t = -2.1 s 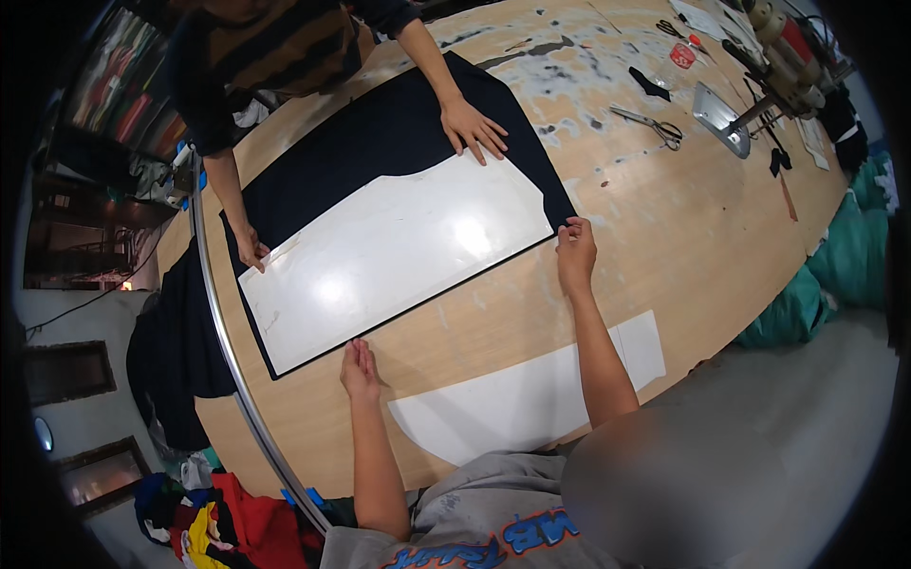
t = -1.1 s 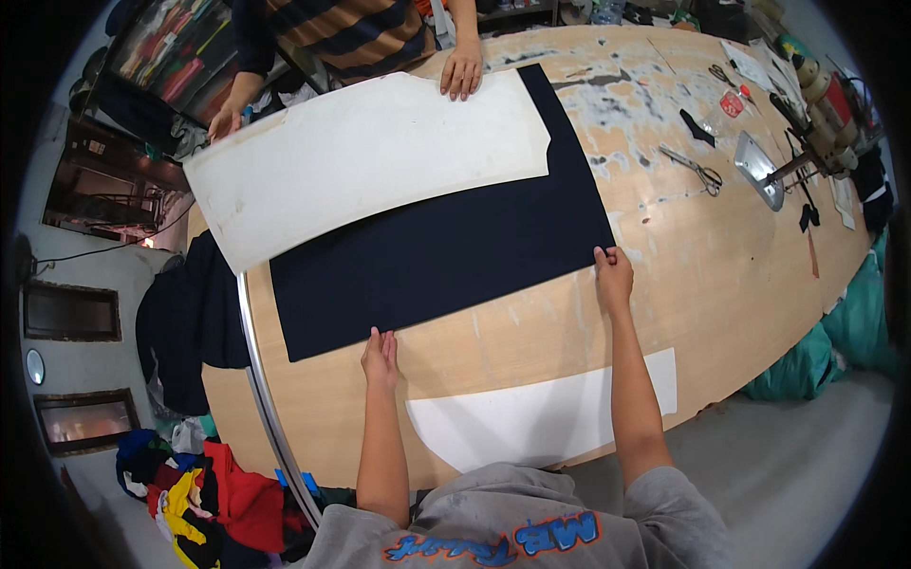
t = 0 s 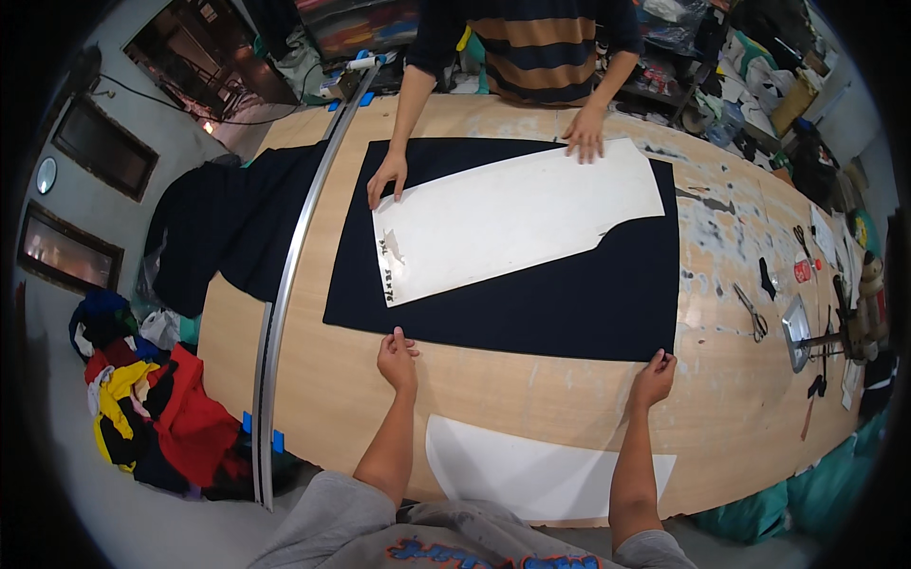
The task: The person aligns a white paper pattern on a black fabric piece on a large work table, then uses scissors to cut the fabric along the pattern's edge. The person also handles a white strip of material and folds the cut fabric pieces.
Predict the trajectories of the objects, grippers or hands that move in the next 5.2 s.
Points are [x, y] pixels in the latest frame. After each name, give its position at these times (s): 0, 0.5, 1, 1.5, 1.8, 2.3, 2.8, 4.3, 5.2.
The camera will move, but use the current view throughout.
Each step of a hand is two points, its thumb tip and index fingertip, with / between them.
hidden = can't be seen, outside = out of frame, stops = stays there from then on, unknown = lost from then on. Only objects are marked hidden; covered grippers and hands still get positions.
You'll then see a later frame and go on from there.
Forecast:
left hand: [398, 329]/[402, 335] [403, 329]/[405, 336] [401, 331]/[400, 338] [401, 330]/[400, 339] [401, 329]/[400, 338] [401, 327]/[404, 339] [400, 327]/[403, 339] [388, 327]/[400, 337] [426, 430]/[423, 421]
right hand: [662, 351]/[661, 357] [666, 351]/[664, 359] [665, 351]/[664, 359] [663, 350]/[664, 356] [664, 351]/[665, 356] [666, 351]/[666, 356] [665, 351]/[665, 355] [664, 351]/[668, 349] [634, 475]/[664, 473]

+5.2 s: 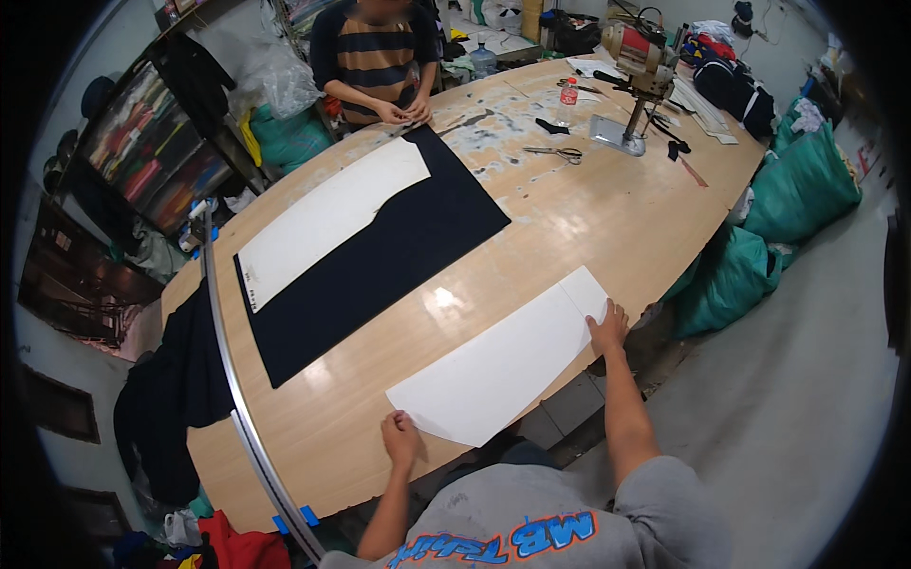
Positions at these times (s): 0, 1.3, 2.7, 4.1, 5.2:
white paper sleeve pattern: [505, 363] [628, 331] [593, 248] [587, 234] [587, 234]
right hand: [590, 320]/[612, 299] [728, 377]/[736, 356] [652, 315]/[646, 321] [655, 341]/[652, 342] [603, 303]/[620, 299]

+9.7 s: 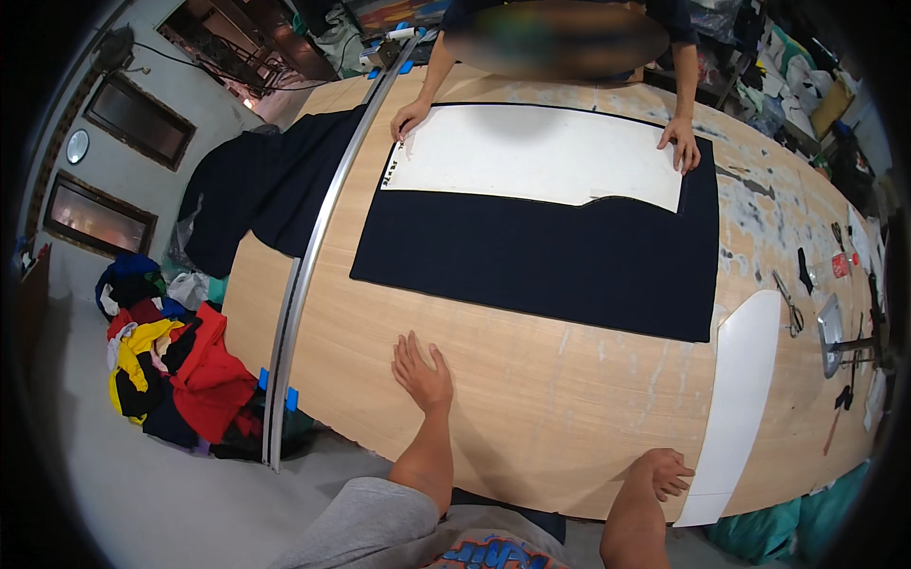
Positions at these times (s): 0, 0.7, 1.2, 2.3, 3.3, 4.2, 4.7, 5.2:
left hand: [433, 348]/[411, 334] [433, 349]/[411, 335] [431, 348]/[410, 334] [434, 348]/[411, 334] [430, 348]/[408, 336] [663, 422]/[640, 384] [666, 385]/[653, 365] [670, 391]/[657, 371]

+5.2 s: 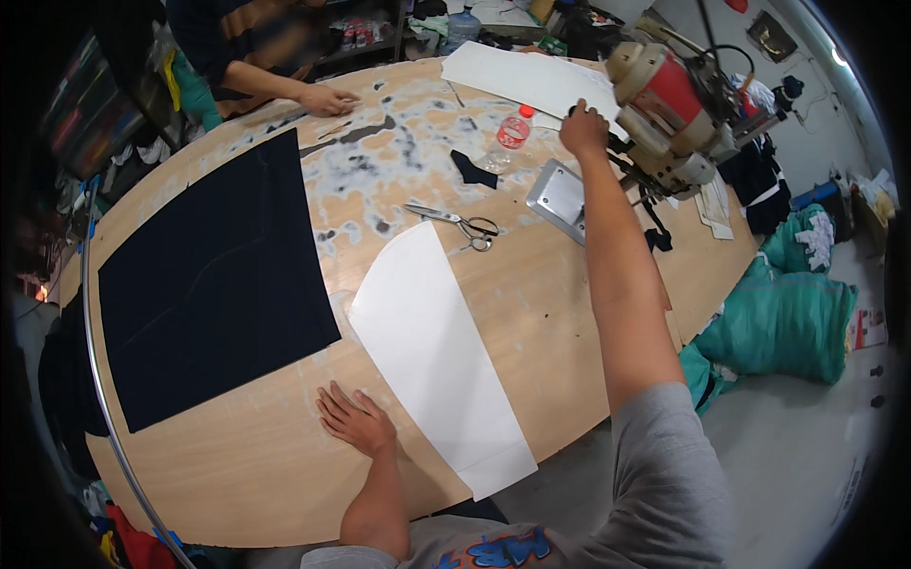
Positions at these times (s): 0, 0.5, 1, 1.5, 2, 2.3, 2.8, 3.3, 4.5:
electric fabric cutting machine: [658, 135] [646, 138] [575, 126] [568, 114] stops
plastic water bottle with red label: [511, 137] [511, 137] [511, 137] hidden hidden hidden [587, 150] [664, 424] [613, 447]
right hand: [568, 119]/[581, 107] [544, 152]/[553, 146] [443, 147]/[450, 122] [630, 250]/[624, 249] [595, 117]/[587, 112] [574, 121]/[569, 117] [584, 139]/[587, 131] [679, 422]/[686, 425] [616, 450]/[621, 452]

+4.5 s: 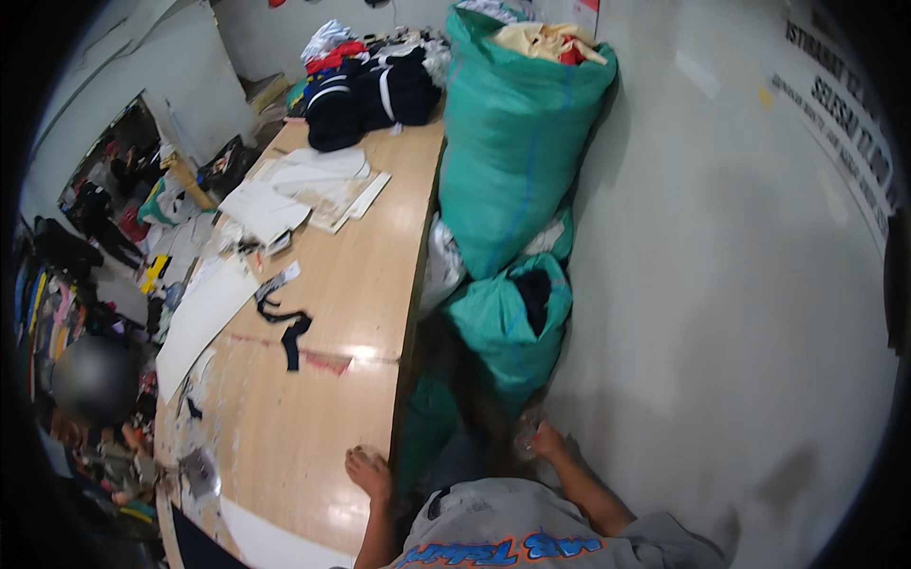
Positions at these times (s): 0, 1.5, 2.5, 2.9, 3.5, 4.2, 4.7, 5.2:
plastic water bottle with red label: [528, 438] [426, 118] [416, 119] [416, 119] [416, 119] [416, 119] hidden hidden
left hand: [378, 455]/[358, 445] [384, 234]/[374, 237] [380, 224]/[368, 227] [378, 250]/[376, 250] [391, 445]/[362, 447] [396, 443]/[376, 434] outside outside
right hand: [530, 441]/[542, 431] [429, 105]/[431, 96] [415, 201]/[418, 199] [483, 290]/[482, 286] [442, 299]/[434, 295] [414, 455]/[414, 460] [370, 547]/[371, 547] outside

